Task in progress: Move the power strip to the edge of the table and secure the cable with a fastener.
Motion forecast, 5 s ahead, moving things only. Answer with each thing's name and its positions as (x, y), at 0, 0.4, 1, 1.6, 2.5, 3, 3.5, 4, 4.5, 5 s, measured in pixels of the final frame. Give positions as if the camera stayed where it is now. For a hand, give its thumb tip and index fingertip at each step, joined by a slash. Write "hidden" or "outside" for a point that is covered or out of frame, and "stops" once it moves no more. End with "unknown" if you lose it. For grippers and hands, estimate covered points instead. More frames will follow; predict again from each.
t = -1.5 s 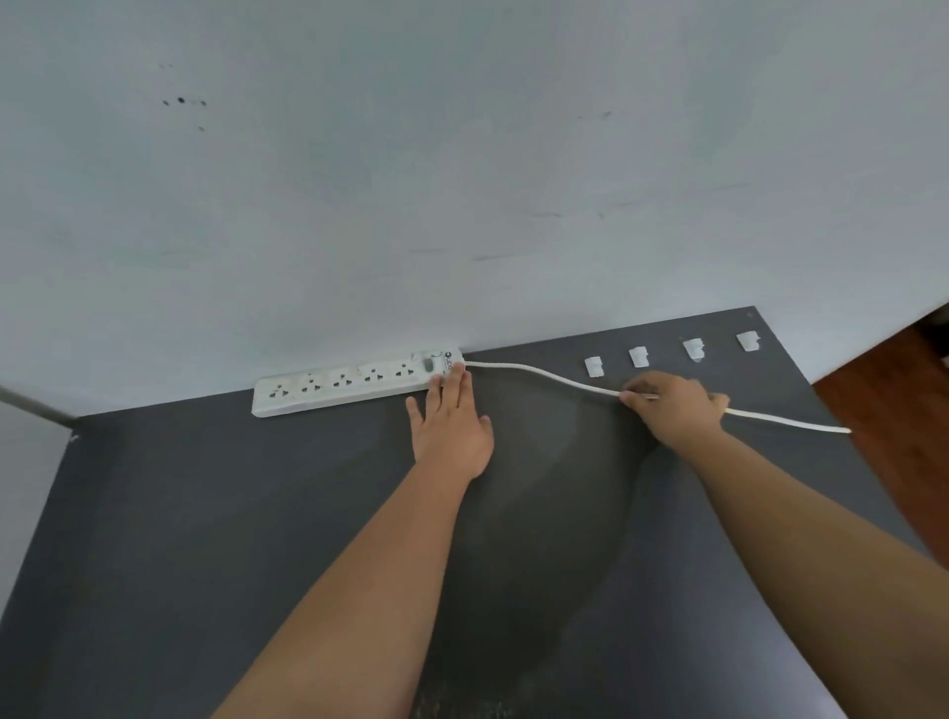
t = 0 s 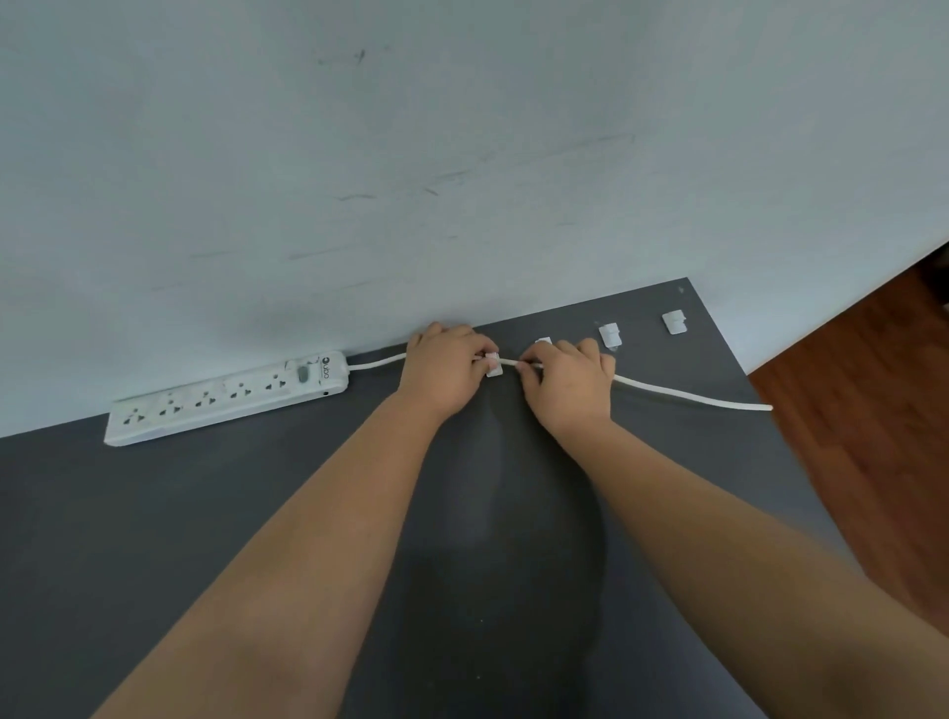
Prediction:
white power strip cable: (531, 365) (543, 361) (557, 351) (557, 349) (559, 343) (570, 344) (565, 346) (560, 346) stops
left hand: (491, 354)/(495, 349) (474, 365)/(485, 343) (545, 338)/(547, 345) (538, 332)/(544, 337) (538, 339)/(542, 332) (606, 330)/(598, 332) (610, 320)/(608, 319) (605, 326)/(607, 324) (678, 314)/(665, 303) (670, 300)/(665, 311)
right hand: (525, 359)/(527, 364) (582, 363)/(586, 356) (585, 352)/(584, 351) (585, 349)/(584, 349) (590, 338)/(583, 339) (637, 356)/(624, 345) (642, 348)/(632, 343) (635, 335)/(628, 330) (707, 337)/(699, 333) (708, 317)/(700, 318)

